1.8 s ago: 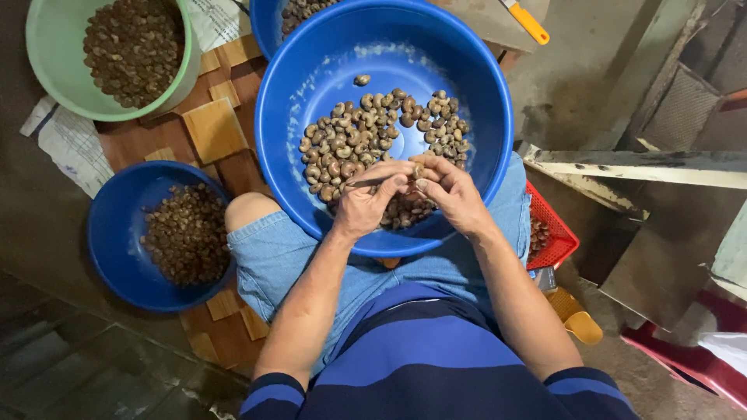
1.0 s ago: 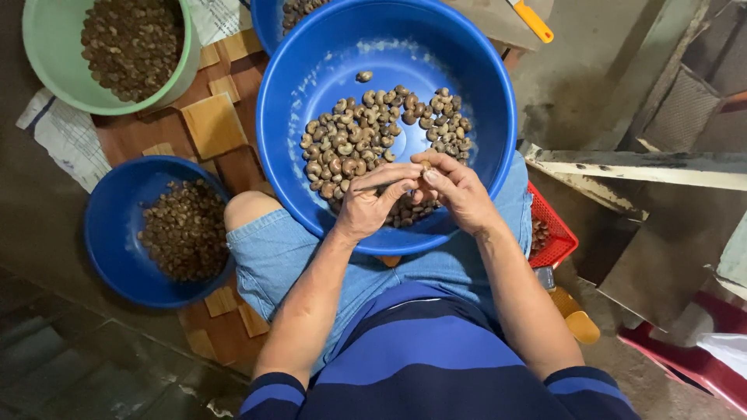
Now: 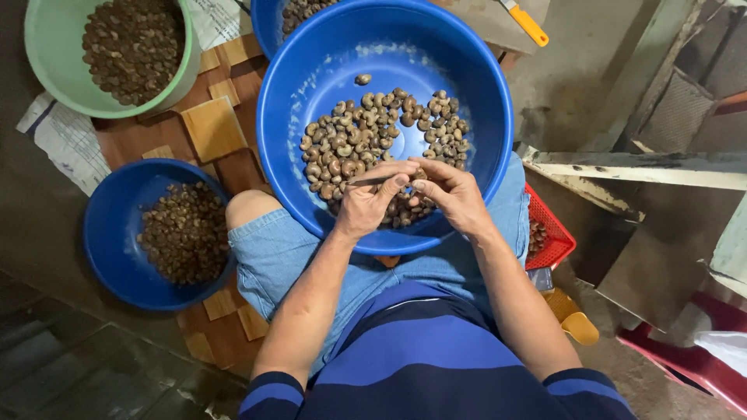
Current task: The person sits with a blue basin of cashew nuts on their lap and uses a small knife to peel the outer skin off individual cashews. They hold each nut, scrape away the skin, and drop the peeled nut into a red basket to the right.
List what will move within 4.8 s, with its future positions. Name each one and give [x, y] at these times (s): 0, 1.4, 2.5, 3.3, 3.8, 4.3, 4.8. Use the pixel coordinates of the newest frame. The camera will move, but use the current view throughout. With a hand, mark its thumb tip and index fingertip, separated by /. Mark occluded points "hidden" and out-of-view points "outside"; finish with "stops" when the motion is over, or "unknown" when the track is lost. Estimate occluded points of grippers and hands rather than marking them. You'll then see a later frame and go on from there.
right hand: [414, 184]/[409, 160] [419, 177]/[426, 161] [421, 178]/[428, 159] [418, 181]/[425, 163] [420, 181]/[428, 163] [422, 181]/[427, 165] [418, 179]/[421, 161]

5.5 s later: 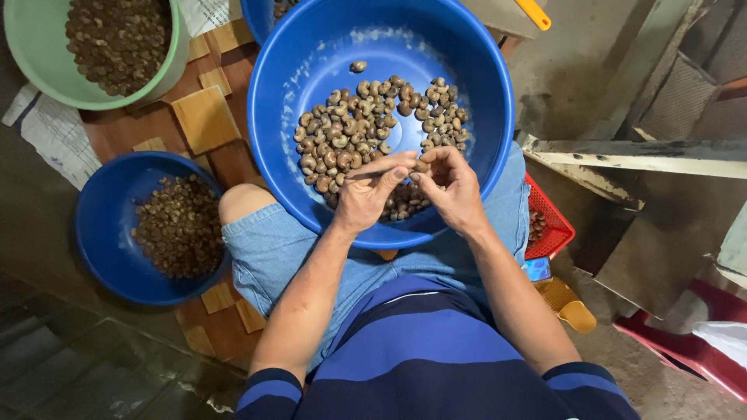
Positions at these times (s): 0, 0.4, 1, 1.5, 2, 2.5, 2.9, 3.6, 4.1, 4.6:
small dark knife: [372, 175] [374, 174] [367, 169] [346, 151] [340, 149] [331, 145] [339, 149] [370, 168] [366, 169] [372, 173]
left hand: [405, 166]/[415, 158] [408, 169]/[417, 162] [400, 162]/[409, 159] [361, 143]/[376, 141] [352, 139]/[368, 129] [354, 142]/[358, 126] [361, 145]/[368, 135] [395, 162]/[403, 153] [393, 160]/[401, 152] [398, 162]/[407, 153]
right hand: [415, 175]/[424, 159] [417, 173]/[426, 158] [419, 170]/[433, 156] [536, 196]/[549, 197] [510, 151]/[516, 137] [423, 150]/[428, 138] [417, 151]/[430, 137] [414, 168]/[414, 149] [416, 169]/[412, 151] [412, 172]/[412, 152]

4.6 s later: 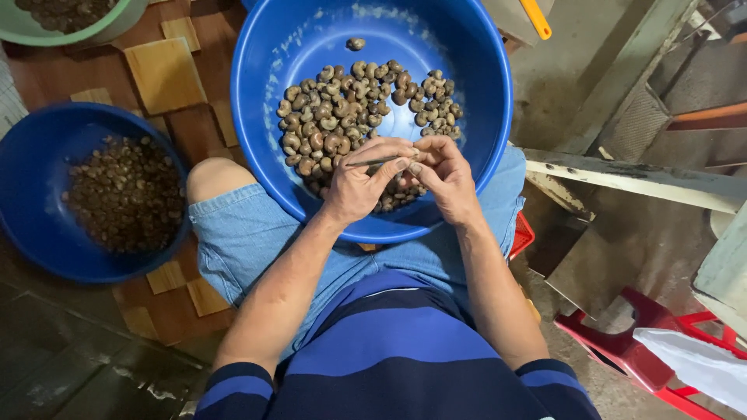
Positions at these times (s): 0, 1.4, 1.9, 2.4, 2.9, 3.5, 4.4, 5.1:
right hand: [410, 165]/[413, 144] [410, 164]/[419, 149] [406, 162]/[412, 154] [407, 162]/[414, 154] [409, 163]/[413, 155] [411, 164]/[419, 158] [411, 166]/[419, 145] [409, 167]/[414, 146]

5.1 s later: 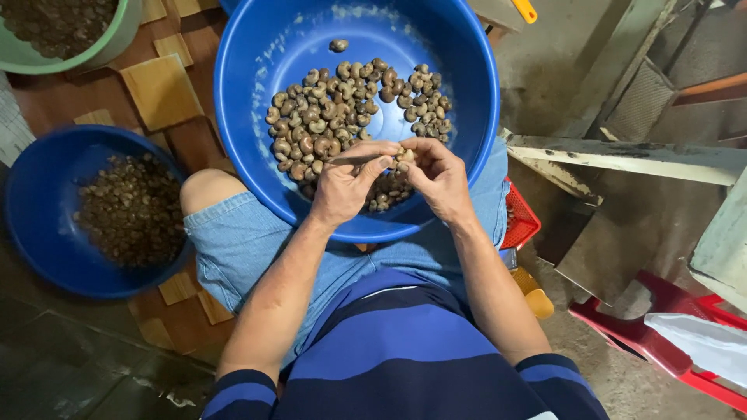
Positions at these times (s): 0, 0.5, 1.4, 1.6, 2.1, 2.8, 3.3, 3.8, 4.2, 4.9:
small dark knife: [356, 161] [356, 162] [353, 162] [349, 156] [340, 151] [333, 148] [328, 144] [350, 158] stops
cashew nut: [405, 155] [407, 153] [402, 161] [450, 144] hidden hidden hidden hidden hidden hidden
left hand: [387, 154]/[395, 147] [389, 157]/[396, 151] [389, 156]/[396, 151] [382, 148]/[390, 142] [368, 146]/[375, 137] [362, 138]/[369, 129] [353, 136]/[362, 127] [384, 156]/[390, 150] [386, 155]/[391, 147] [381, 153]/[389, 143]
right hand: [396, 165]/[400, 143] [398, 163]/[400, 142] [395, 169]/[401, 150] [443, 150]/[451, 139] [510, 203]/[520, 202] [415, 125]/[421, 120] [412, 128]/[419, 122] [415, 155]/[411, 138] [407, 159]/[401, 138] [403, 163]/[398, 137]

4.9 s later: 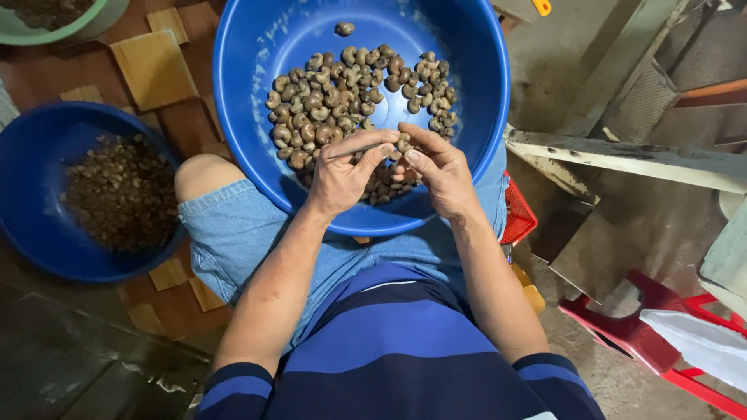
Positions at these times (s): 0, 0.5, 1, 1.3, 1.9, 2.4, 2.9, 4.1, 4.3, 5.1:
right hand: [409, 156]/[405, 129] [402, 156]/[402, 128] [412, 150]/[403, 126] [417, 149]/[404, 127] [417, 148]/[407, 131] [418, 146]/[414, 138] [421, 146]/[415, 136] [403, 150]/[400, 136] [412, 146]/[403, 136] [405, 156]/[398, 147]

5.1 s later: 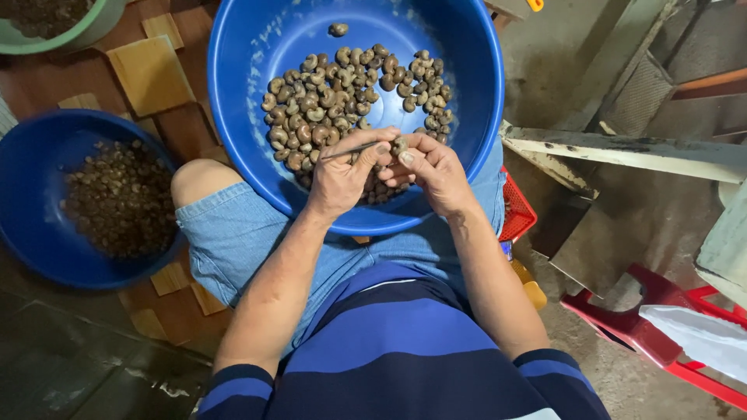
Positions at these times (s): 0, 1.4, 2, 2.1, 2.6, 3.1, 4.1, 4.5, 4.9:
small dark knife: [349, 150] [357, 153] [368, 162] [368, 164] [341, 143] [343, 144] [315, 138] [315, 135] [345, 147]
cashew nut: hidden hidden hidden hidden hidden hidden hidden [377, 108] [397, 133]
left hand: [387, 141]/[392, 131] [390, 146]/[398, 133] [390, 149]/[402, 135] [389, 147]/[403, 133] [370, 131]/[379, 123] [366, 134]/[376, 122] [340, 122]/[346, 112] [342, 125]/[352, 115] [380, 137]/[387, 125]
right hand: [400, 154]/[393, 146] [419, 147]/[401, 130] [416, 151]/[410, 131] [416, 150]/[411, 131] [547, 153]/[551, 150] [537, 145]/[546, 138] [391, 101]/[391, 86] [374, 120]/[376, 103] [406, 142]/[394, 123]

